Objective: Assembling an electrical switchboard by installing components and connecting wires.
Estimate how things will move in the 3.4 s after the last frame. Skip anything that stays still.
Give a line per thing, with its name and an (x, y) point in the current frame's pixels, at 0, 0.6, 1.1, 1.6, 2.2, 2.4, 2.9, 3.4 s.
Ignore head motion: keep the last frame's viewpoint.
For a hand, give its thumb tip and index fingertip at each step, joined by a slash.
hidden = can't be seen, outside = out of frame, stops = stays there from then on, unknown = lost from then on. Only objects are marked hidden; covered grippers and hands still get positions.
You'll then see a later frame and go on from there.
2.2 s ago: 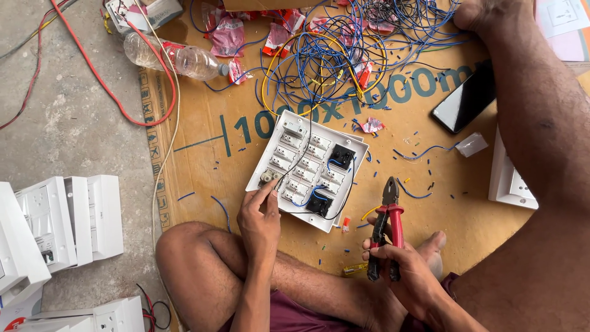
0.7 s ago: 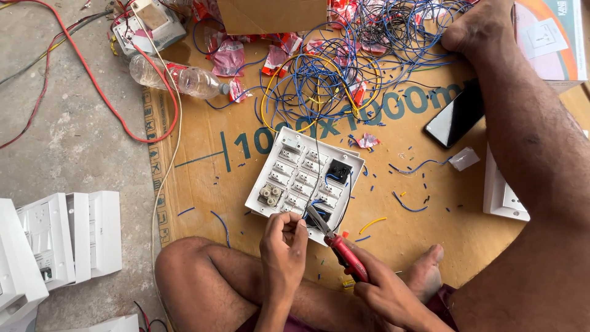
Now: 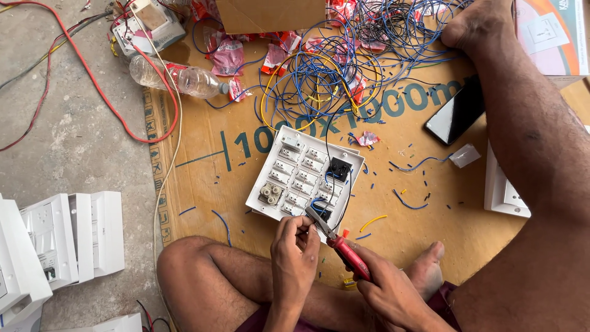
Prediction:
red-handled pliers: (336, 241) (339, 243) (336, 243) (335, 244) (337, 240) (358, 220) (372, 220) (363, 217)
left hand: (314, 225)/(311, 226) (318, 227)/(316, 225) (314, 226)/(311, 224) (313, 225)/(309, 229) (313, 220)/(315, 227) (305, 221)/(305, 222) (275, 193)/(273, 189) (269, 190)/(268, 189)
right hand: (365, 284)/(345, 242) (361, 278)/(354, 266) (360, 286)/(344, 243) (360, 286)/(343, 241) (359, 274)/(355, 260) (373, 263)/(366, 240) (368, 254)/(386, 224) (448, 33)/(445, 44)

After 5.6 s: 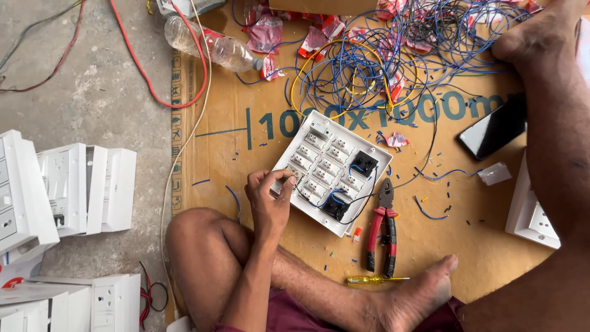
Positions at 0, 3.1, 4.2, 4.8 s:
white switchboard with switches and sockets: (330, 172) (381, 199) stops
thin black wire: (371, 196) hidden outside outside
bundle of yellow and blue wires: (348, 76) (367, 96) (378, 84) (384, 87)
left hand: (294, 179)/(289, 174) (313, 173)/(312, 162) (340, 50)/(339, 38) (393, 127)/(395, 101)
right hand: (475, 206)/(449, 154) (446, 121)/(437, 112) (499, 142)/(497, 134) (458, 153)/(467, 151)

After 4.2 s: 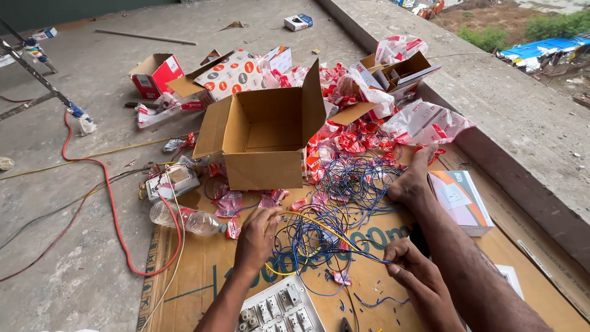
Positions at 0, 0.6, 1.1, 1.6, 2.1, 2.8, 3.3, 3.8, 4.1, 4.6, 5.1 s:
bundle of yellow and blue wires: (312, 235) (315, 237) (317, 242) (311, 245) (308, 242) (296, 241) (297, 242) (302, 240) (303, 239) (290, 233) (277, 220)
left hand: (279, 217)/(279, 209) (322, 267)/(321, 247) (321, 277)/(319, 267) (344, 316)/(341, 278) (292, 268)/(301, 255) (262, 236)/(265, 234) (268, 248)/(274, 244) (265, 248)/(274, 238) (311, 275)/(301, 261) (215, 157)/(227, 156) (237, 225)/(226, 204)
right hand: (390, 269)/(389, 264) (374, 282)/(379, 279) (374, 279)/(370, 278) (360, 298)/(352, 291) (360, 284)/(359, 252) (353, 295)/(352, 277) (348, 303)/(343, 285) outside/(332, 320) outside/(334, 321) outside/(337, 331) outside/(348, 317)

